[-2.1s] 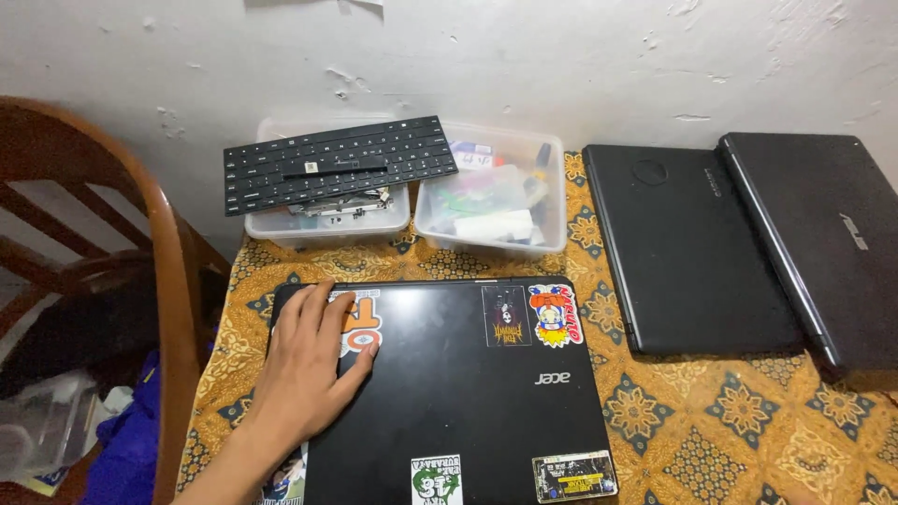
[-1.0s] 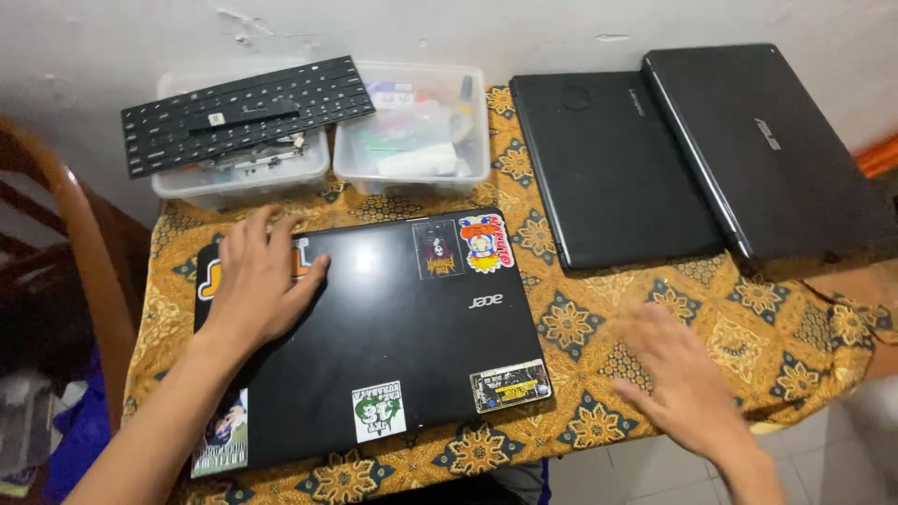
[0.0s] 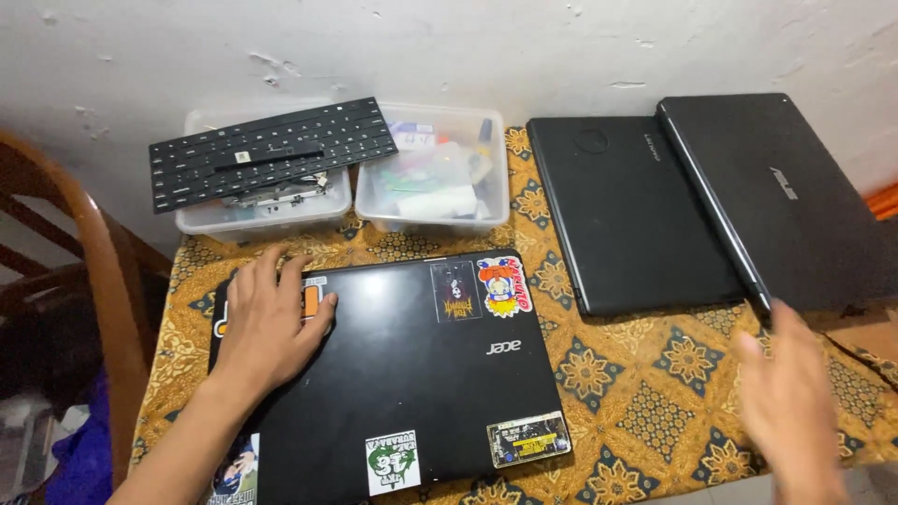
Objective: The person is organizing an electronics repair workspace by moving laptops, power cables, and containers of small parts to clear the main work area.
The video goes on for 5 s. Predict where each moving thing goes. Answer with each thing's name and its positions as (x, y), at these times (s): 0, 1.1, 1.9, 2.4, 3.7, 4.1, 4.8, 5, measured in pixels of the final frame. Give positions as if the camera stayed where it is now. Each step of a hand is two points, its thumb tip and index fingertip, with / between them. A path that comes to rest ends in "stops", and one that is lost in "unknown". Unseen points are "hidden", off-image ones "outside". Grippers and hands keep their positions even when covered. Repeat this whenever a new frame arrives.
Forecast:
black Lenovo laptop: (631, 213) (631, 213) (625, 212) (631, 212) (746, 184) (788, 189) (775, 193) (788, 191)
black rubber band: (592, 140) (451, 157) (463, 153) stops
left hand: (329, 298)/(305, 260) (315, 296)/(302, 265) (285, 286)/(265, 262) (311, 282)/(295, 250) (688, 227)/(687, 241) (748, 233)/(732, 257) (760, 238)/(731, 262) (775, 233)/(741, 265)
right hand: (757, 337)/(791, 312) (476, 167)/(473, 150) (676, 254)/(749, 271) (718, 270)/(778, 313) (882, 253)/(896, 250) outside outside outside

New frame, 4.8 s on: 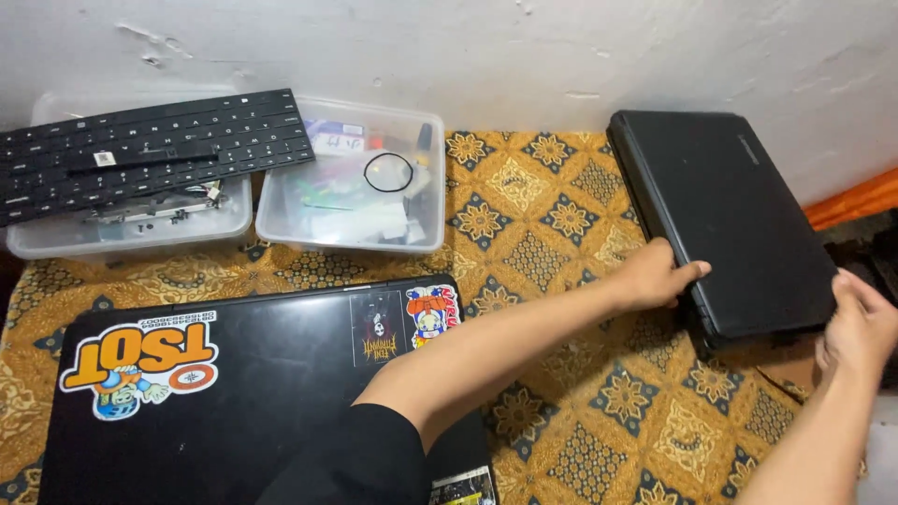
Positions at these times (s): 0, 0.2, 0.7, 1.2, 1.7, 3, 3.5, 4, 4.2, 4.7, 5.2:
black Acer laptop with stickers: (267, 414) (267, 414) (267, 414) (267, 414) (267, 414) (284, 417) (279, 415) (287, 418) (289, 414) (292, 403) (299, 406)
black Lenovo laptop: (727, 220) (739, 218) (724, 216) (695, 203) stops
loose black laptop keyboard: (147, 157) (147, 157) (147, 157) (158, 140) (140, 130) (111, 137) stops
clear plastic container of repair supplies: (352, 178) (352, 178) (352, 178) (358, 176) (424, 180) (444, 191) stops
translucent square lid: (352, 173) (352, 173) (352, 173) (356, 167) (422, 174) (442, 185) stops
left hand: (709, 267)/(679, 289) (724, 263)/(689, 292) (705, 290)/(650, 298) (161, 190)/(101, 100) (101, 177)/(67, 97) (153, 343)/(71, 321) (160, 332)/(99, 324) (168, 336)/(104, 348) (168, 337)/(132, 357) (165, 327)/(125, 359) (96, 364)/(108, 334)
right hand: (840, 275)/(842, 266) (854, 275)/(854, 267) (844, 247)/(864, 239) (434, 185)/(440, 212) (505, 188)/(503, 194) (455, 300)/(480, 287) (435, 308)/(477, 285) (435, 304)/(478, 269) (431, 308)/(465, 261) (436, 303)/(471, 269) (437, 302)/(466, 263)

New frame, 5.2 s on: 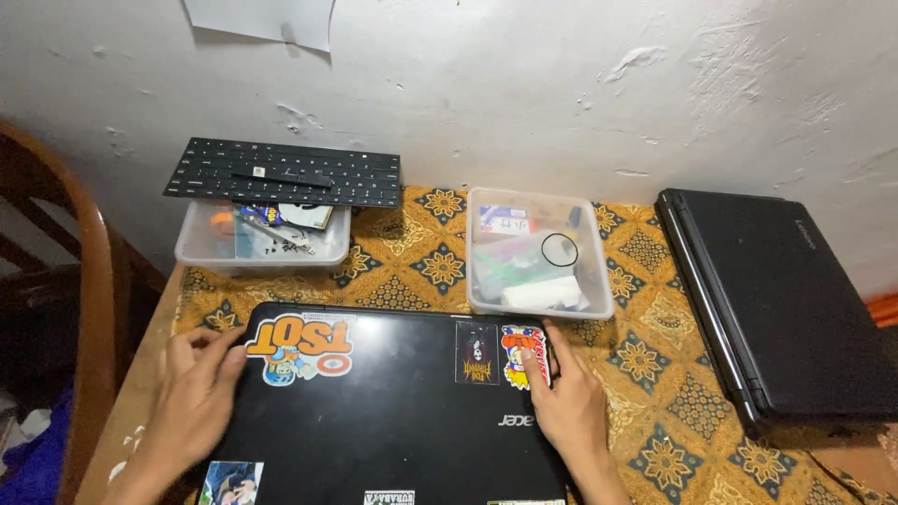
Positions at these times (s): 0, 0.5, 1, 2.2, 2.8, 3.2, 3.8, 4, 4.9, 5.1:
black rubber band: (560, 250) (560, 250) (560, 250) (560, 250) (560, 250) (557, 239) (497, 254) (484, 252) (221, 214) (221, 215)
translucent square lid: (537, 250) (537, 250) (537, 250) (535, 245) (535, 248) (536, 247) (534, 230) (534, 230) (530, 243) (536, 245)
left hand: (238, 349)/(241, 326) (162, 393)/(134, 347) (333, 310)/(327, 290) (337, 323)/(334, 304) (480, 303)/(485, 259) (507, 310)/(504, 279) (485, 244)/(490, 230) (467, 234)/(469, 217) (187, 221)/(209, 203) (186, 198)/(206, 178)
right hand: (525, 348)/(548, 318) (522, 351)/(547, 321) (520, 350)/(546, 318) (535, 297)/(576, 269) (565, 282)/(606, 257) (567, 254)/(565, 252) (527, 244)/(522, 234) (513, 247)/(512, 229) (577, 280)/(586, 256) (576, 288)/(608, 276)

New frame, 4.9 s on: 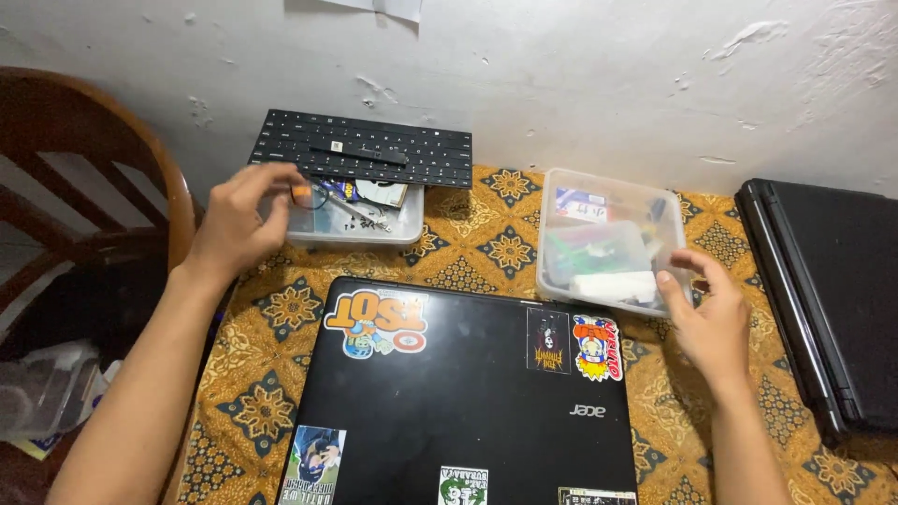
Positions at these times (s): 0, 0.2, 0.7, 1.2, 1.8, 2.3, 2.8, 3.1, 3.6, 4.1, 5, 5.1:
translucent square lid: (612, 237) (615, 239) (620, 238) (621, 235) (629, 232) (652, 119) (525, 156) (516, 158) (495, 160) (633, 230) (627, 236) (623, 236)
small clear case of colorful screwdrivers: hidden hidden hidden hidden hidden (625, 249) (609, 247) (607, 244) (749, 235) (828, 294) (717, 287) (710, 294)
left hand: (279, 199)/(300, 182) (281, 177)/(301, 157) (557, 315)/(575, 271) (640, 305)/(646, 285) (660, 292)/(657, 269) (639, 145)/(631, 154) (462, 195)/(475, 178) (453, 191)/(467, 178) (442, 183)/(455, 167) (612, 278)/(638, 276) (568, 267)/(546, 215) (564, 274)/(551, 222)
right hand: (664, 280)/(674, 255) (660, 287)/(693, 276) (675, 308)/(675, 296) (671, 299)/(692, 298) (714, 294)/(704, 283) (664, 298)/(675, 312) (623, 248)/(650, 232) (602, 251)/(634, 237) (779, 236)/(765, 236) (858, 324)/(851, 308) (726, 296)/(747, 292) (720, 296)/(745, 294)

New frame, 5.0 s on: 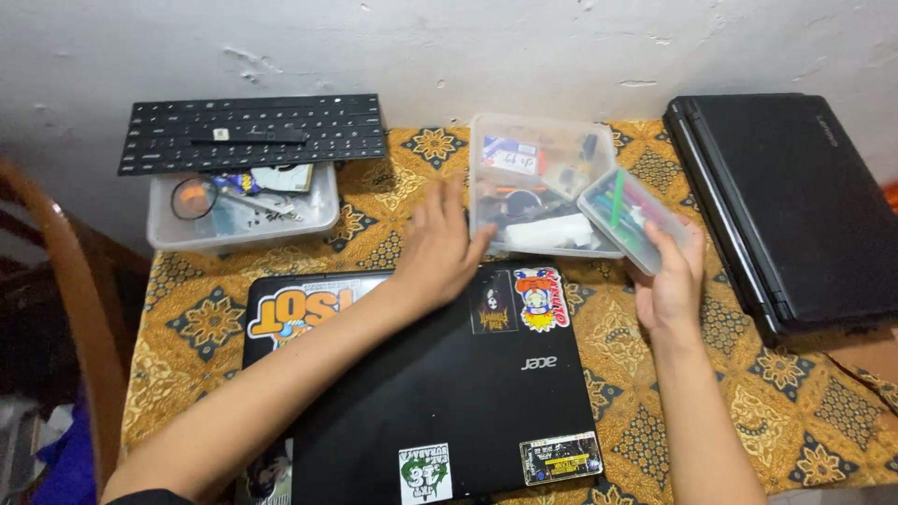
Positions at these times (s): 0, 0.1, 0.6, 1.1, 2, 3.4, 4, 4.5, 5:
clear plastic container of repair supplies: (544, 189) (544, 189) (544, 189) (544, 189) (544, 189) (536, 193) (584, 168) (793, 143) (755, 152)
translucent square lid: (544, 182) (540, 183) (541, 185) (544, 182) (545, 184) (531, 188) (585, 158) (803, 128) (766, 141)
small clear case of colorful screwdrivers: (636, 220) (630, 229) (626, 225) (618, 224) (621, 246) (406, 325) (407, 319) (416, 313) (434, 301)
left hand: (491, 225)/(460, 173) (488, 234)/(468, 180) (535, 254)/(504, 158) (593, 164)/(585, 131) (577, 189)/(562, 136) (388, 362)/(383, 277) (388, 359)/(384, 271) (397, 354)/(388, 269) (410, 340)/(407, 258)
right hand: (653, 224)/(674, 217) (647, 226)/(672, 218) (640, 222)/(667, 213) (630, 224)/(660, 214) (623, 252)/(653, 231) (570, 206)/(620, 197) (655, 183)/(656, 192) (829, 180)/(847, 185) (465, 332)/(483, 235)

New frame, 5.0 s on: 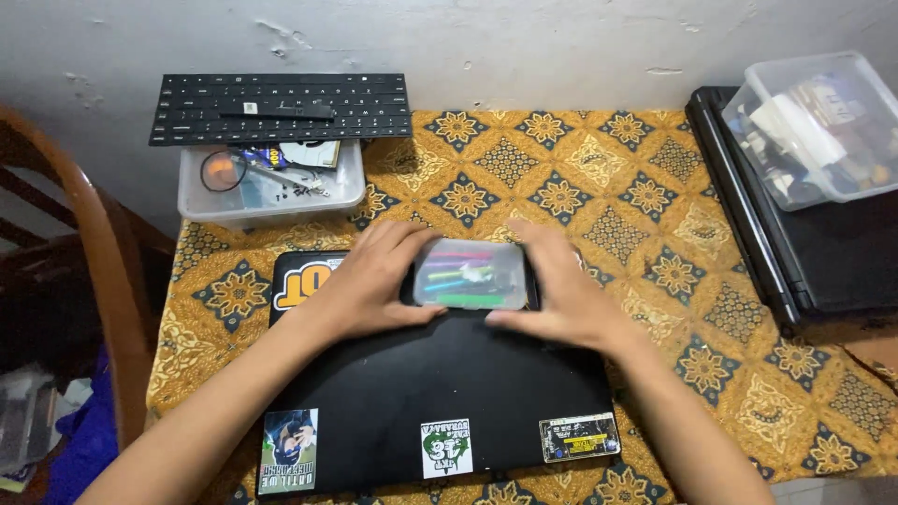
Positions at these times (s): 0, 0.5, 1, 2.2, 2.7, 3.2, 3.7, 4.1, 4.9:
clear plastic container of repair supplies: (817, 133) (817, 133) (817, 133) (801, 119) (637, 153) (634, 149) (628, 147) (635, 152) (640, 154)
translucent square lid: (831, 121) (831, 121) (831, 121) (811, 110) (642, 146) (637, 142) (630, 140) (636, 145) (642, 147)
small clear case of colorful screwdrivers: (470, 275) (470, 284) (479, 290) (490, 184) (484, 184) (497, 162) (503, 156) stops
left hand: (440, 315)/(439, 235) (446, 320)/(449, 242) (442, 323)/(430, 226) (469, 224)/(459, 143) (463, 222)/(454, 147) (479, 194)/(472, 133) (509, 211)/(492, 177) (604, 221)/(574, 128) (617, 212)/(630, 176)
right hand: (496, 308)/(514, 215) (471, 321)/(482, 245) (509, 223)/(510, 227) (825, 165)/(823, 161) (653, 193)/(657, 193) (683, 165)/(709, 184) (614, 186)/(695, 127) (694, 183)/(708, 216) (704, 184)/(712, 229)

